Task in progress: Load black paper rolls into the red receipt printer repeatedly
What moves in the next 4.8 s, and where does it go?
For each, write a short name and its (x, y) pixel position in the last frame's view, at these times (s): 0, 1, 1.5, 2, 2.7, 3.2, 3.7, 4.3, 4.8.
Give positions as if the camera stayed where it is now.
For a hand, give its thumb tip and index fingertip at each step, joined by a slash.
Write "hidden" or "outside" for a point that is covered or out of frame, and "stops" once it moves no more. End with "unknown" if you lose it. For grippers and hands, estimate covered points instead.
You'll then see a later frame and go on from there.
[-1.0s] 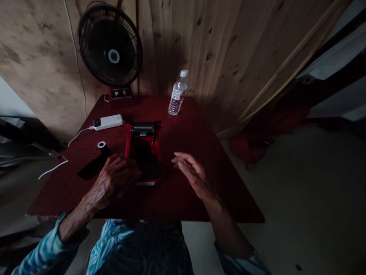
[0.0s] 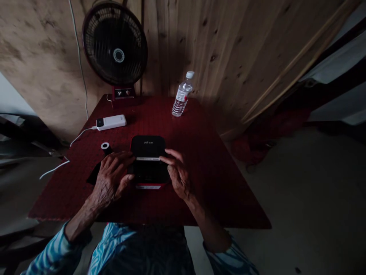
black paper roll: (107, 150) (107, 150) (107, 150) (107, 150) (107, 150) (107, 150) (105, 151) (102, 146) (143, 152)
black paper roll: hidden hidden hidden hidden hidden (183, 140) (195, 145) (190, 143) (190, 142)
left hand: (132, 174)/(136, 159) (132, 165)/(133, 145) (132, 165)/(131, 146) (129, 164)/(131, 150) (129, 164)/(131, 151) (117, 168)/(117, 153) (107, 152)/(107, 147) (104, 149)/(102, 143) (140, 155)/(141, 147)
right hand: (169, 167)/(158, 159) (180, 160)/(170, 155) (183, 161)/(173, 154) (155, 151)/(148, 151) (147, 158)/(142, 157) (181, 144)/(176, 131) (191, 146)/(193, 138) (190, 142)/(188, 135) (205, 140)/(201, 135)

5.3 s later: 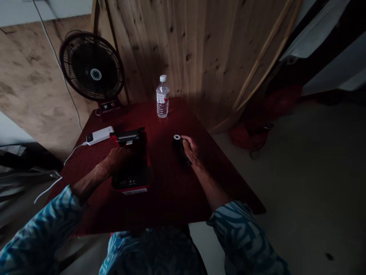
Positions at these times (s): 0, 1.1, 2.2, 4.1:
left hand: (132, 159)/(138, 159) (128, 190)/(136, 183) (118, 185)/(123, 167) (136, 160)/(138, 161)
right hand: (183, 138)/(180, 138) (147, 131)/(141, 126) (150, 173)/(138, 165) (147, 166)/(147, 159)

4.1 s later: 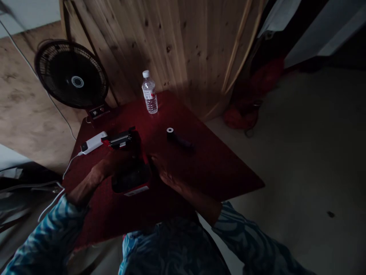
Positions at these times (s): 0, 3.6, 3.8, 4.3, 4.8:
black paper roll: (170, 134) (170, 134) (170, 134) (172, 137) (123, 186)
left hand: (133, 162)/(135, 163) (97, 175)/(98, 168) unknown
right hand: (146, 165)/(144, 159) (153, 160)/(146, 159) (156, 155)/(150, 152) (169, 137)/(167, 134) (124, 189)/(122, 177)

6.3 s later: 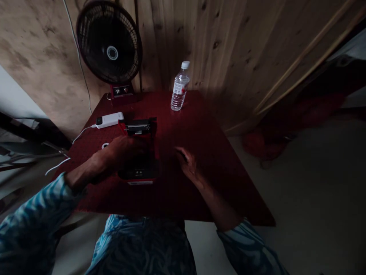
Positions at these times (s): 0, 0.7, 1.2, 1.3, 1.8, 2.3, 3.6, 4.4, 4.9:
right hand: (175, 152)/(171, 149) (171, 151)/(167, 146) (144, 160)/(142, 165) (146, 160)/(143, 165) (143, 162)/(142, 167) (153, 155)/(146, 149) (156, 167)/(146, 157) (169, 157)/(164, 155) (168, 159)/(161, 155)

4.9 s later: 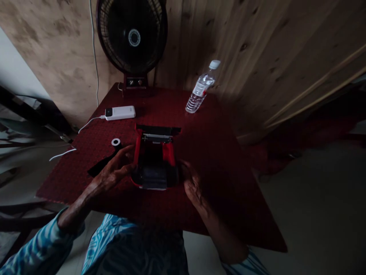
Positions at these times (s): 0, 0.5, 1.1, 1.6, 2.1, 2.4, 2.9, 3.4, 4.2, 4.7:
black paper roll: (117, 146) (117, 146) (117, 146) (117, 146) (117, 148) (115, 148) (152, 154) hidden hidden hidden
black paper roll: (153, 159) (152, 154) (151, 150) (207, 138) (202, 144) stops
left hand: (137, 164)/(137, 146) (135, 164)/(135, 147) (130, 167)/(132, 150) (104, 146)/(107, 141) (117, 151)/(119, 143) (117, 153)/(118, 145) (149, 156)/(157, 147) (151, 151)/(158, 150) (154, 190)/(157, 172) (142, 179)/(144, 159)
right hand: (183, 166)/(174, 160) (159, 153)/(153, 151) (153, 155)/(146, 154) (203, 139)/(207, 130) (197, 144)/(203, 136) (218, 149)/(228, 142) (231, 152)/(237, 148) (231, 151)/(231, 146) (184, 119)/(174, 116) (177, 171)/(167, 162)

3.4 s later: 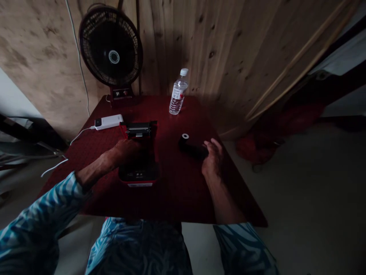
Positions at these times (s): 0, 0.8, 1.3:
left hand: (139, 152)/(145, 151) (141, 184)/(143, 169) (129, 176)/(130, 158)
right hand: (209, 143)/(210, 140) (159, 120)/(153, 118) (160, 165)/(152, 159)

